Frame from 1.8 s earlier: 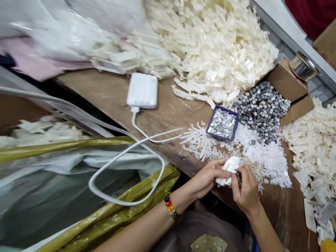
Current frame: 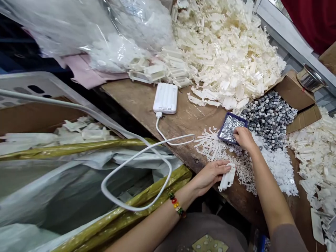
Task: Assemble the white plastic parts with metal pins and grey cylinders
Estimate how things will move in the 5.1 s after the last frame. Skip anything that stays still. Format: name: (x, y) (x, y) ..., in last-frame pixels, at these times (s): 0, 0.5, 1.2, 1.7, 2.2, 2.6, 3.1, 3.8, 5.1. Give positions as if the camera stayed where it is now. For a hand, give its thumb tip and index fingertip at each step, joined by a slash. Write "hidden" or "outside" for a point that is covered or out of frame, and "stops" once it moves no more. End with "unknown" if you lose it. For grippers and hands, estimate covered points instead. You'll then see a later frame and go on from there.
white plastic base piece: (227, 176) (232, 167) (234, 178) (232, 179) (232, 179) (230, 178) (232, 178) (233, 179) (239, 181)
left hand: (233, 169)/(231, 165) (235, 167)/(237, 162) (237, 180)/(239, 172) (236, 181)/(236, 175) (236, 180)/(237, 174) (235, 179)/(234, 174) (237, 179)/(237, 172) (237, 180)/(237, 172) (243, 182)/(243, 173)
right hand: (235, 135)/(233, 136) (238, 132)/(235, 134) (244, 170)/(245, 173) (240, 171)/(238, 176) (240, 169)/(239, 174) (237, 171)/(236, 175) (249, 151)/(248, 152) (256, 156)/(254, 159) (257, 171)/(255, 177)

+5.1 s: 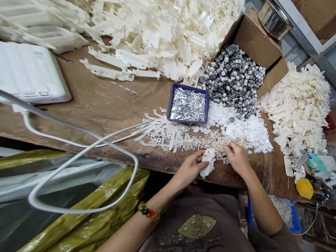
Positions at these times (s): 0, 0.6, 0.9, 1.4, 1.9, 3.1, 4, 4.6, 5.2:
white plastic base piece: (208, 162) (227, 165) (224, 162) (217, 150) (217, 138) (229, 152) (220, 150) (218, 150) (219, 154)
white plastic cover piece: hidden hidden hidden hidden hidden (246, 143) (221, 147) (219, 147) (221, 152)
small grey cylinder: hidden hidden hidden hidden (226, 140) (234, 152) hidden hidden hidden
left hand: (212, 163)/(212, 154) (228, 166)/(232, 152) (224, 163)/(229, 149) (220, 151)/(222, 138) (222, 142)/(219, 130) (234, 155)/(234, 142) (225, 154)/(222, 139) (224, 153)/(218, 138) (220, 163)/(223, 146)
right hand: (227, 147)/(227, 153) (235, 155)/(234, 156) (232, 151)/(231, 154) (232, 118)/(233, 115) (222, 140)/(227, 142) (254, 145)/(251, 143) (221, 167)/(221, 156) (219, 168)/(219, 157) (222, 157)/(222, 152)

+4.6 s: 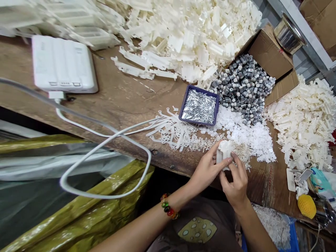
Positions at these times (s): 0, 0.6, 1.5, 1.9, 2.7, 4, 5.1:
white plastic base piece: (224, 154) (225, 158) (217, 158) (211, 156) (56, 178) hidden hidden
white plastic base piece: (164, 74) (164, 74) (164, 74) (164, 74) (160, 74) (199, 167) (202, 162)
white plastic cover piece: (226, 150) (227, 156) (219, 155) (212, 152) (59, 175) hidden hidden
left hand: (230, 157)/(224, 141) (225, 167)/(229, 150) (217, 168)/(223, 150) (211, 165)/(214, 153) (48, 188)/(64, 164) (205, 159)/(208, 160) (205, 157)/(206, 156)
right hand: (224, 172)/(224, 161) (228, 162)/(228, 157) (216, 158)/(221, 162) (212, 163)/(216, 160) (171, 81)/(168, 82) (205, 112)/(204, 115) (215, 150)/(213, 154)

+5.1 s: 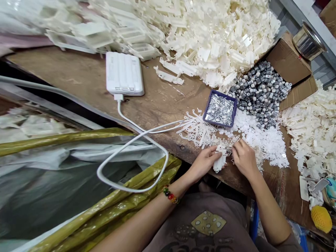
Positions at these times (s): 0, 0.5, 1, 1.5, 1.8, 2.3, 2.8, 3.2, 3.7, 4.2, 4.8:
right hand: (232, 149)/(230, 152) (229, 151)/(229, 152) (226, 153)/(224, 158) (232, 136)/(232, 138) (228, 151)/(228, 154) (226, 152)/(223, 154) (227, 153)/(226, 155) (227, 152)/(228, 153) (225, 153)/(224, 155) (231, 149)/(229, 151) (227, 155)/(223, 157)

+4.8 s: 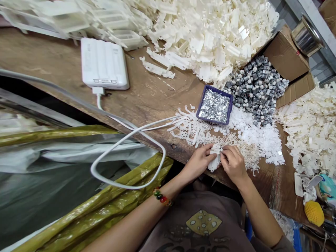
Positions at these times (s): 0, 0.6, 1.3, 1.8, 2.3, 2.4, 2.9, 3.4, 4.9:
white plastic base piece: (214, 157) (220, 159) (221, 159) (235, 168) (239, 169) (239, 168) (241, 168) (236, 159) (240, 158)
small grey cylinder: hidden hidden hidden hidden hidden hidden hidden (262, 122) (245, 152)
left hand: (219, 155)/(219, 148) (225, 158)/(225, 148) (226, 159)/(225, 148) (240, 169)/(240, 157) (243, 169)/(244, 156) (243, 168)/(245, 157) (241, 168)/(245, 155) (240, 159)/(241, 148) (250, 159)/(245, 153)
right hand: (222, 154)/(219, 157) (240, 132)/(238, 134) (259, 139)/(257, 142) (263, 153)/(262, 156) (264, 156)/(260, 154) (264, 156)/(260, 155) (249, 160)/(248, 162) (261, 125)/(258, 125) (299, 136)/(301, 141)

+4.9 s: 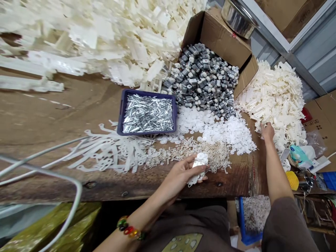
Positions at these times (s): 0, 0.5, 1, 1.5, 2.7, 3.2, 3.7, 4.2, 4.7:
white plastic base piece: (198, 169) (203, 161) (195, 168) (195, 170) (178, 174) (173, 176) hidden hidden hidden
white plastic base piece: (29, 84) (29, 84) (29, 84) (29, 84) (29, 84) (29, 84) (29, 84) (44, 121) (144, 190)
white plastic cover piece: hidden (245, 140) (201, 165) (198, 168) (180, 169) (176, 170) hidden hidden hidden
left hand: (208, 166)/(206, 159) (207, 161)/(209, 148) (197, 166)/(200, 149) (192, 168)/(198, 151) (179, 188)/(187, 161) (180, 180)/(189, 161) unknown
right hand: (264, 122)/(266, 125) (248, 146)/(249, 142) (207, 166)/(209, 172) (202, 169)/(208, 171) (178, 177)/(189, 178) (177, 180)/(182, 180) (56, 115)/(61, 112) (58, 134)/(35, 128) (155, 127)/(150, 127)

